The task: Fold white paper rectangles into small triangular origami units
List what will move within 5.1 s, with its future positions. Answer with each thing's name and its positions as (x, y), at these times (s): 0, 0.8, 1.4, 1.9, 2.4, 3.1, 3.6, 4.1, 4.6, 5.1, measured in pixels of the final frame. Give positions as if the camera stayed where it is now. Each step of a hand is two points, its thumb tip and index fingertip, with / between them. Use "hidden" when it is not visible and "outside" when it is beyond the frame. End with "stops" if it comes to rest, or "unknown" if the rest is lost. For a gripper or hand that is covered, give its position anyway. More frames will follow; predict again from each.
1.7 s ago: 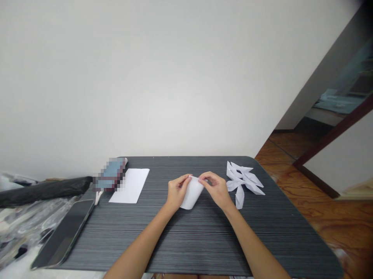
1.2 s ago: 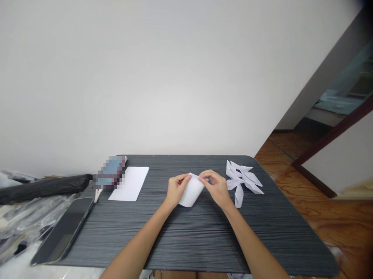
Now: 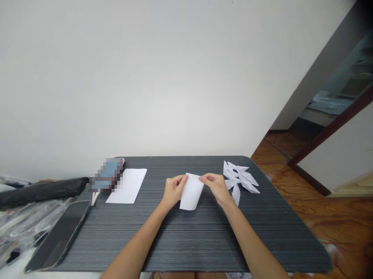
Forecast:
white paper sheet being folded: (192, 191) (183, 186) (179, 184) (168, 177) (189, 178) (193, 185) (192, 181) (193, 188) (192, 188) (196, 191)
left hand: (187, 178)/(191, 179) (177, 172)/(181, 174) (173, 170)/(177, 173) (161, 165)/(164, 168) (182, 177)/(185, 178) (189, 182)/(191, 177) (188, 180)/(190, 172) (188, 181)/(191, 177) (188, 180)/(191, 178) (189, 185)/(190, 186)
right hand: (200, 178)/(200, 180) (188, 186)/(188, 190) (185, 188)/(182, 188) (184, 199)/(182, 200) (197, 177)/(195, 178) (202, 176)/(198, 173) (199, 177)/(200, 176) (197, 180)/(200, 174) (197, 181)/(196, 179) (198, 182)/(195, 183)

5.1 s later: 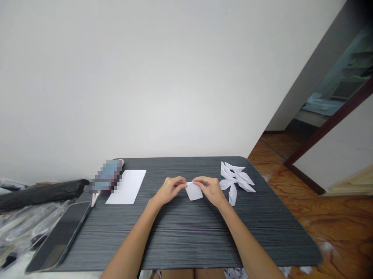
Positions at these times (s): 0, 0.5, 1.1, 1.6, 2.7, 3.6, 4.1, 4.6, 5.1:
white paper sheet being folded: (194, 191) (191, 191) (186, 194) (186, 192) (191, 189) stops
left hand: (187, 185)/(188, 186) (187, 180)/(188, 187) (185, 180)/(185, 189) stops
right hand: (195, 182)/(192, 183) (195, 181)/(193, 180) (189, 184)/(188, 187) (190, 183)/(189, 186) (191, 181)/(192, 177) (192, 184)/(186, 179) (192, 185)/(186, 179) (193, 184)/(186, 183) (194, 187)/(183, 186)

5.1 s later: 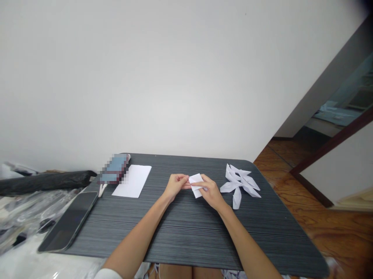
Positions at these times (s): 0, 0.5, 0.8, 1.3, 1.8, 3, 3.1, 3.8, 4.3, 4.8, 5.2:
white paper sheet being folded: (196, 185) (196, 186) (198, 188) (197, 189) (196, 185) (200, 178) stops
left hand: (191, 176)/(192, 179) (191, 178)/(191, 180) (193, 180)/(193, 183) (193, 182)/(193, 183) (191, 180)/(189, 189) (194, 180)/(196, 174) (195, 180)/(197, 174) (195, 181)/(193, 174) (195, 183)/(194, 175) (187, 176)/(187, 168) (191, 181)/(193, 178)
right hand: (200, 187)/(189, 184) (199, 188)/(191, 186) (194, 186)/(196, 170) (195, 188)/(193, 185) (197, 184)/(199, 189) (201, 178)/(202, 182) (201, 178)/(204, 183) (198, 181)/(204, 168) (195, 188)/(197, 169) (200, 185)/(197, 175) (198, 186)/(195, 174)

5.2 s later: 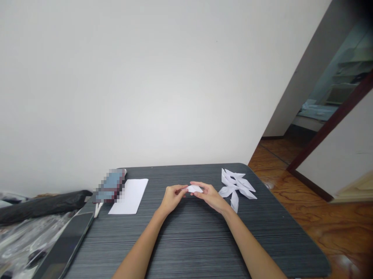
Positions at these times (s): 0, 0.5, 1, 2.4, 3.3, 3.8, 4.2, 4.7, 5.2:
white paper sheet being folded: (195, 189) (195, 189) (186, 198) (191, 197) stops
left hand: (188, 190)/(190, 187) (187, 190)/(190, 189) (181, 193)/(187, 194) (189, 203)/(193, 200) (182, 194)/(185, 191) (183, 200)/(185, 204) (184, 196)/(183, 197) (184, 193)/(185, 194) (185, 195)/(186, 199)
right hand: (195, 195)/(191, 183) (194, 192)/(192, 180) (195, 196)/(186, 196) (194, 196)/(190, 199) (197, 192)/(195, 190) (194, 204)/(188, 200) (197, 198)/(198, 199) (194, 194)/(193, 193) (195, 193)/(195, 197)

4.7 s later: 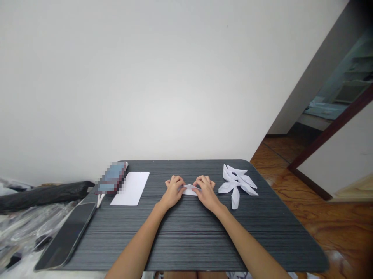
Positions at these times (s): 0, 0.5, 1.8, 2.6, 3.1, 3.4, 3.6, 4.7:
left hand: (186, 187)/(187, 188) (186, 189)/(187, 193) (184, 193)/(193, 195) (182, 187)/(183, 182) (183, 181)/(186, 185) (181, 183)/(183, 184) (180, 182)/(181, 184) (184, 185)/(185, 185)
right hand: (195, 188)/(194, 188) (196, 188)/(196, 192) (203, 189)/(198, 192) (195, 187)/(194, 184) (195, 186)/(192, 186) (196, 189)/(195, 174) (200, 188)/(196, 176) (203, 187)/(200, 187)

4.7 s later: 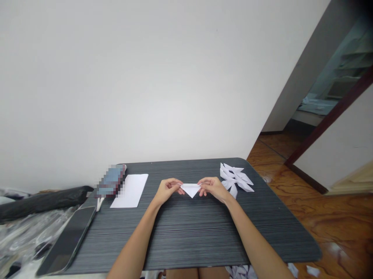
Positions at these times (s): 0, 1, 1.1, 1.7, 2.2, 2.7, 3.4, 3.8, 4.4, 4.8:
white paper sheet being folded: (191, 189) (190, 184) (190, 185) (190, 186) (190, 188) (191, 184) (189, 178) (189, 177) (186, 179) (187, 181)
left hand: (181, 185)/(183, 185) (182, 187)/(183, 191) (182, 188)/(183, 193) (186, 195)/(186, 191) (186, 196)/(187, 193) (189, 187)/(185, 191) (187, 177)/(187, 173) (184, 176)/(186, 174) (189, 179)/(188, 176) (189, 179)/(189, 179)
right hand: (200, 186)/(198, 185) (201, 186)/(199, 190) (201, 187)/(198, 191) (206, 198)/(198, 189) (205, 198)/(198, 190) (199, 184)/(199, 178) (190, 177)/(186, 179) (195, 176)/(190, 172) (192, 179)/(189, 178) (192, 180)/(192, 182)

